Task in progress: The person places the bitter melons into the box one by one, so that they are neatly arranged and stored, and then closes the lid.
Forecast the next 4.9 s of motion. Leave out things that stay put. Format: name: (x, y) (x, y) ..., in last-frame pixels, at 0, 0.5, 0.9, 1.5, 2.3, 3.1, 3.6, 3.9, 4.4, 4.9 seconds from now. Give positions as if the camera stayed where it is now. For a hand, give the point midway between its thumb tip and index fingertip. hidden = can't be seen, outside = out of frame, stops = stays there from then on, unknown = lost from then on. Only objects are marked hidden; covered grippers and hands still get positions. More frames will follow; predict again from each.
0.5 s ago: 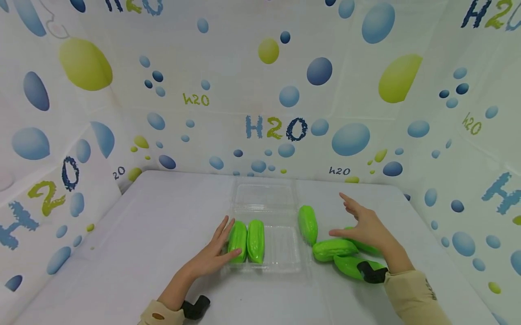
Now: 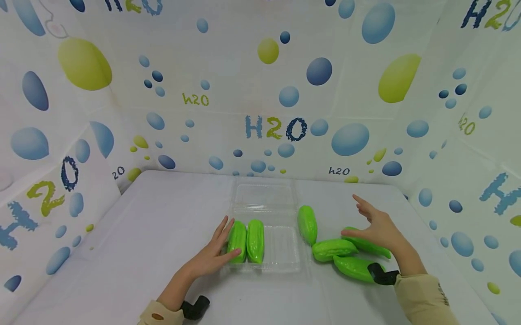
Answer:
green bitter melon: (366, 243) (366, 243) (366, 243) (366, 243) (366, 243) (364, 241) (366, 238) (365, 234) (361, 228) (354, 224)
right hand: (342, 214) (352, 217) (357, 220) (358, 228) (360, 238) (358, 241) (360, 238) (360, 234) (357, 229) (349, 224)

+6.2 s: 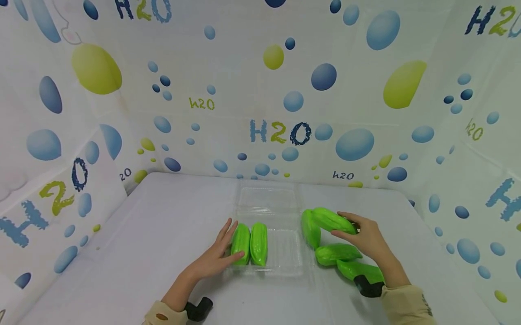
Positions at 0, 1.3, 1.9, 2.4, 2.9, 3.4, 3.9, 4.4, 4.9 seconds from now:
green bitter melon: (335, 222) (312, 222) (297, 224) (287, 226) (277, 230) (279, 231) (279, 233) (277, 240) (276, 243)
right hand: (329, 223) (306, 223) (292, 225) (281, 227) (273, 232) (275, 233) (274, 234) (271, 235) (270, 239)

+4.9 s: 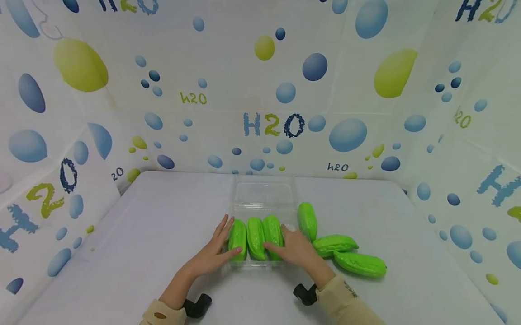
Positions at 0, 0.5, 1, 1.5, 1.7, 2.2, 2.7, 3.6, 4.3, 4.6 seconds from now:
right hand: (268, 233) (268, 236) (270, 229) (275, 223) (279, 221) (290, 219) (306, 218) (327, 223) (328, 238) (323, 239)

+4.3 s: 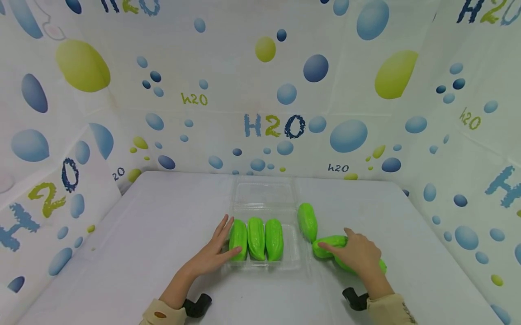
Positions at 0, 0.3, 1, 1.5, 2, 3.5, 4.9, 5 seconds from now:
green bitter melon: (334, 246) (332, 246) (336, 243) (339, 235) (339, 227) (298, 233) (291, 241) (291, 241)
right hand: (328, 238) (323, 239) (325, 238) (329, 229) (330, 222) (286, 227) (280, 232) (281, 232)

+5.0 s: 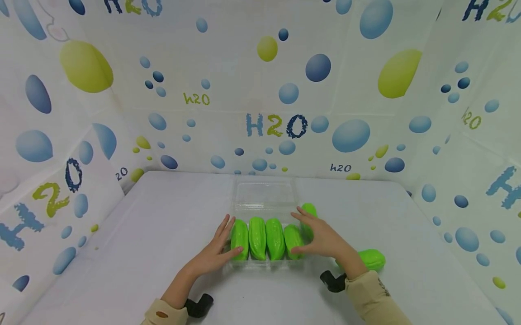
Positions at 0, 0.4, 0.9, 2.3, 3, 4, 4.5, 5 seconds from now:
green bitter melon: (309, 220) (309, 220) (309, 220) (309, 220) (310, 223) (313, 222) (318, 218) (323, 211)
right hand: (283, 232) (284, 235) (284, 233) (305, 216) (301, 219) (302, 219) (307, 215) (311, 208)

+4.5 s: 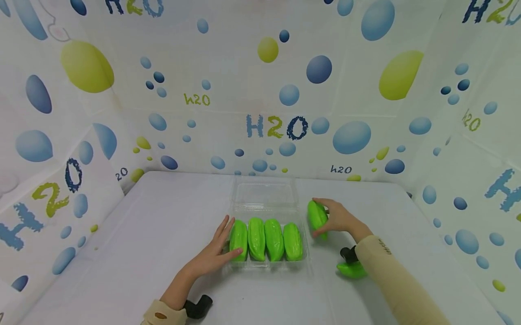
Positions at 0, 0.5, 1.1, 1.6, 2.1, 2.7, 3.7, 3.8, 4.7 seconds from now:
green bitter melon: (317, 219) (322, 213) (318, 211) (311, 211) (298, 216) (277, 221) (253, 232) (253, 232) (247, 232)
right hand: (307, 216) (311, 210) (307, 208) (299, 207) (285, 210) (264, 216) (240, 227) stops

